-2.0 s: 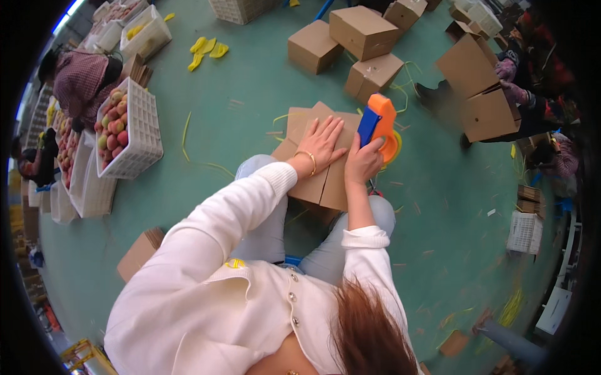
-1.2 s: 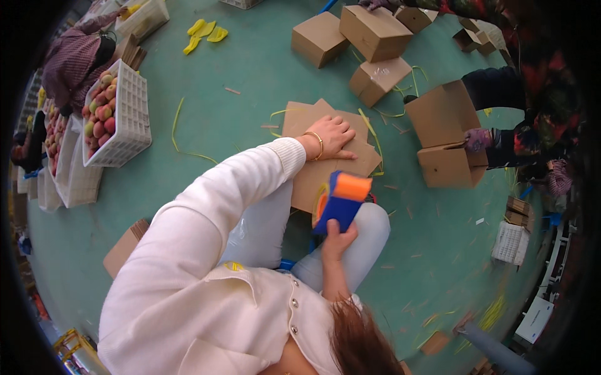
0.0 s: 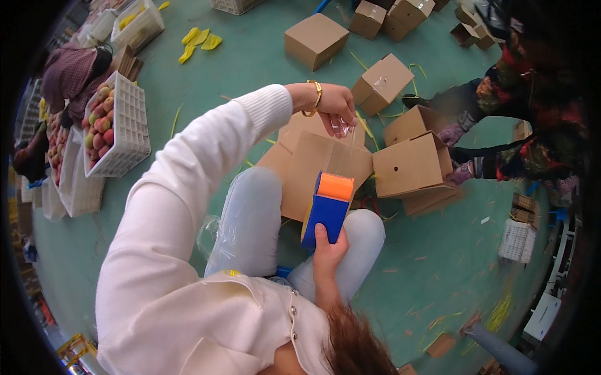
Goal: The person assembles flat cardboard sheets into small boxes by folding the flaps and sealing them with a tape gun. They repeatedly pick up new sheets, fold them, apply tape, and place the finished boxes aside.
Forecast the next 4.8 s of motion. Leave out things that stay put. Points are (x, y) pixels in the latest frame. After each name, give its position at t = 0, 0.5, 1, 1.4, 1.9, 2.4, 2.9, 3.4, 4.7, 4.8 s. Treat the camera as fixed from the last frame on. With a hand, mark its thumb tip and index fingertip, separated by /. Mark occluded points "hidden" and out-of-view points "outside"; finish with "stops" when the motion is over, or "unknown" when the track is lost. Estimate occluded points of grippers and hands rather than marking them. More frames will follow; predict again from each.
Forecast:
blue and orange tape gun: (327, 208) (328, 186) (316, 202) (315, 203) (310, 249) (309, 261) (348, 212) (373, 169) (445, 220) (431, 233)
small cardboard box: (321, 178) (321, 178) (319, 183) (320, 183) (326, 183) (327, 174) (385, 161) (384, 98) stops
strapped bundle of flat cardboard: (124, 256) (124, 256) (124, 256) (124, 256) (124, 256) (124, 256) (124, 256) (119, 287) (125, 253) (115, 227)
left hand: (355, 129)/(349, 131) (346, 121)/(341, 123) (329, 145)/(326, 143) (354, 151)/(334, 148) (361, 144)/(334, 141) (360, 137)/(334, 136) (384, 97)/(375, 95) (133, 239)/(133, 240) (103, 239)/(106, 246) (89, 220)/(91, 228)
right hand: (316, 223)/(322, 218) (324, 200)/(325, 200) (312, 217)/(311, 220) (311, 214)/(311, 215) (302, 260)/(306, 256) (304, 263)/(309, 266) (363, 182)/(355, 187) (372, 159)/(371, 169) (446, 217)/(439, 220) (429, 228)/(423, 233)

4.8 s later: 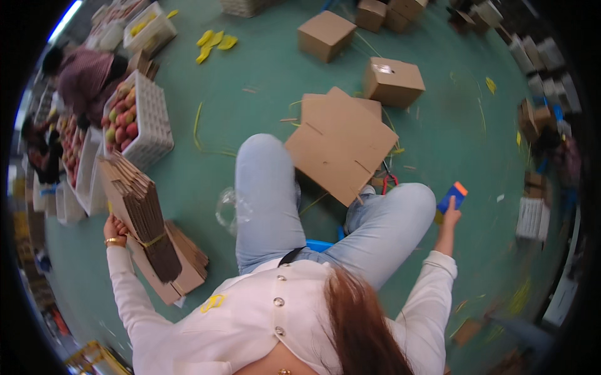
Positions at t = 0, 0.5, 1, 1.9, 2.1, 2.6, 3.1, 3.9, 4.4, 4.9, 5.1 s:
blue and orange tape gun: (451, 200) (386, 240) (393, 245) stops
strapped bundle of flat cardboard: (139, 214) (245, 53) (360, 139) (340, 136) (335, 138) (335, 138) (335, 138) (335, 138) (335, 138) hidden hidden
strapped bundle of flat cardboard: (180, 268) (180, 268) (180, 268) (180, 268) (180, 268) (180, 268) (160, 267) (135, 139) (338, 133) (334, 138) (332, 138)
red-handled scissors: (389, 177) (389, 177) (389, 177) (370, 161) (382, 143) (385, 110) (397, 106) (398, 178) (379, 185) (356, 180) (362, 163)
left hand: (110, 213)/(112, 220) (203, 48)/(204, 52) (323, 148)/(321, 153) (344, 147)/(344, 154) (349, 168)/(349, 166) (175, 266)/(175, 266) (184, 268)/(180, 270) (103, 146)/(109, 150) (339, 130)/(330, 130) (334, 139)/(329, 142) (331, 152)/(327, 156)
right hand: (449, 195)/(444, 202) (380, 241)/(383, 246) (378, 193)/(397, 185) (382, 175)/(381, 176) (382, 153)/(381, 155) (381, 133)/(382, 111) (397, 141)/(402, 117) (380, 206)/(378, 194) (366, 212)/(366, 201) (353, 192)/(348, 196) (366, 177)/(361, 185)

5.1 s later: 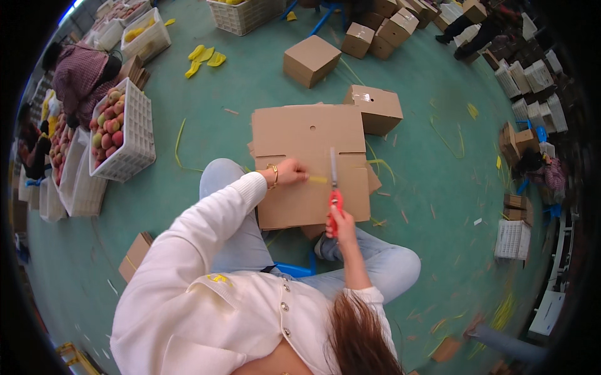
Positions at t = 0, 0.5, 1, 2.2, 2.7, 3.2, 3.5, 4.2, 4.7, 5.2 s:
red-handled scissors: (335, 192) (372, 211) hidden hidden hidden hidden hidden hidden hidden hidden
small cardboard box: hidden (307, 166) (308, 153) (363, 192) (327, 185) (325, 185) (323, 175) (337, 179) (315, 170) (328, 181)
left hand: (305, 180)/(301, 183) (261, 142)/(250, 132) (270, 133)/(266, 104) (373, 158)/(376, 113) (284, 133)/(309, 101) (286, 144)/(313, 103) (292, 237)/(304, 205) (340, 197)/(347, 159) (269, 109)/(291, 82) (355, 136)/(371, 112)
right hand: (337, 206)/(332, 214) (377, 205)/(389, 213) (356, 178)/(364, 178) (370, 202)/(385, 170) (405, 202)/(418, 178) (375, 163)/(401, 134) (371, 148)/(385, 148) (415, 184)/(432, 160) (376, 165)/(400, 142) (342, 165)/(370, 144)

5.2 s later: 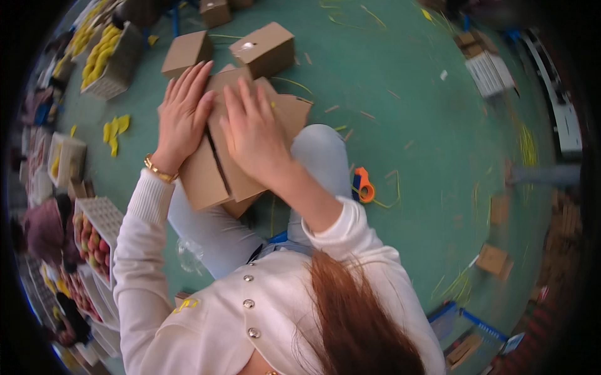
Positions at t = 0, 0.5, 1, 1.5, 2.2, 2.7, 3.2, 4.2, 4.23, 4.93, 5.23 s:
blue and orange tape gun: (362, 186) (373, 189) (372, 181) (431, 131) (238, 45) (261, 39) (466, 32) (290, 71) (287, 69) (237, 34) (231, 39)
small cardboard box: (225, 145) (239, 150) (246, 148) (235, 138) (236, 145) (246, 146) (234, 141) (242, 152) (241, 152) (245, 159) (243, 160)
loose yellow strap: (387, 195) (387, 195) (353, 193) (383, 178) (250, 165) (266, 159) (415, 139) hidden hidden hidden hidden
left hand: (217, 93)/(216, 64) (215, 112)/(206, 82) (224, 113)/(214, 80) (235, 98)/(215, 80) (218, 109)/(195, 106) (231, 109)/(200, 95) (217, 107)/(190, 94) (244, 116)/(221, 94) (243, 116)/(221, 94) (250, 120)/(223, 94) (244, 122)/(222, 105)
right hand: (229, 123)/(239, 88) (362, 168)/(363, 163) (369, 182)/(380, 180) (430, 142)/(422, 132) (241, 76)/(265, 55) (259, 59)/(278, 45) (460, 52)/(454, 30) (295, 89)/(296, 82) (288, 91)/(291, 84) (235, 55)/(253, 49) (229, 63)/(249, 56)

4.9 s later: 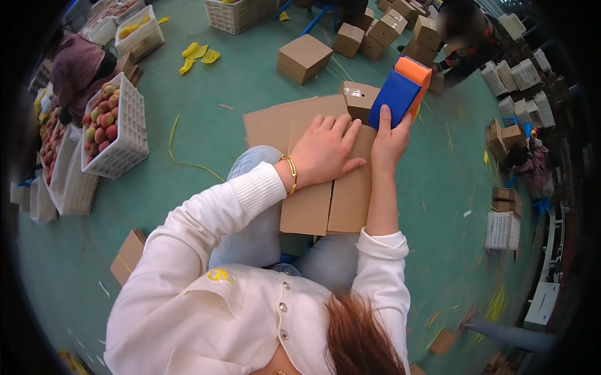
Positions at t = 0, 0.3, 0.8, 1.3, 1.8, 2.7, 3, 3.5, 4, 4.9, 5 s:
blue and orange tape gun: (400, 94) (396, 94) (431, 144) (358, 215) (347, 215) (348, 212) (348, 207) (347, 191) (347, 197) (347, 210) (346, 213)
small cardboard box: (331, 180) (327, 179) (327, 181) (330, 181) (330, 176) (326, 176) (326, 176) (327, 186) (325, 188) (318, 172) (316, 177)
left hand: (360, 157)/(356, 122) (354, 154)/(347, 128) (353, 156)/(348, 129) (361, 159)/(357, 132) (349, 121)/(354, 113) (363, 138)/(359, 139) (365, 92)/(361, 96) (343, 143)/(338, 143) (402, 160)/(378, 174) (377, 132)/(368, 143) (376, 134)/(367, 143)
right hand: (387, 105)/(393, 109) (382, 108)/(389, 112) (433, 170)/(427, 158) (351, 252)/(346, 234) (337, 246)/(342, 231) (339, 243)/(345, 225) (345, 236)/(348, 224) (347, 215)/(348, 209) (344, 222)/(348, 216) (348, 235)/(357, 235) (350, 234)/(359, 235)

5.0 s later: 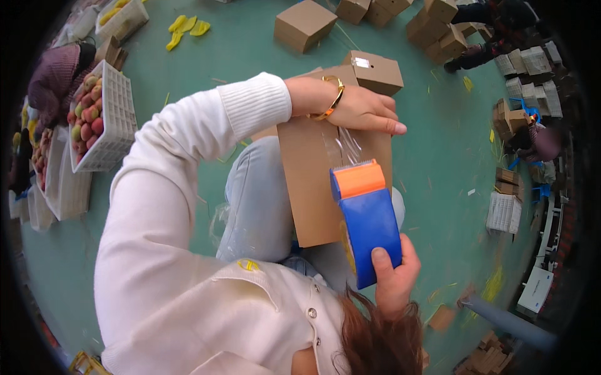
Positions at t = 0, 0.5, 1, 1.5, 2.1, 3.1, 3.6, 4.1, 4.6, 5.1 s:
blue and orange tape gun: (366, 220) (363, 253) (358, 277) (347, 258) (346, 271) (399, 157) (366, 149) (391, 134) (397, 102) (406, 99)
small cardboard box: (332, 176) (338, 177) (338, 174) (353, 184) (353, 175) (438, 160) stops
flat cardboard sheet: hidden hidden hidden hidden hidden (312, 135) (316, 134) (325, 130) (357, 119) (368, 109)
left hand: (403, 129)/(387, 131) (402, 131)/(386, 127) (398, 127)/(383, 123) (390, 206)/(417, 188) (369, 227)/(397, 214) (269, 106)/(254, 100) (261, 106)/(249, 99) (294, 49)/(287, 63) (399, 50)/(361, 40) (402, 59)/(373, 47)
right hand: (370, 247)/(378, 243) (363, 284)/(370, 277) (355, 303)/(364, 295) (346, 278)/(353, 273) (349, 278)/(352, 279) (396, 162)/(397, 166) (349, 151)/(363, 159) (377, 143)/(390, 142) (378, 111)/(396, 112) (391, 110)/(405, 105)

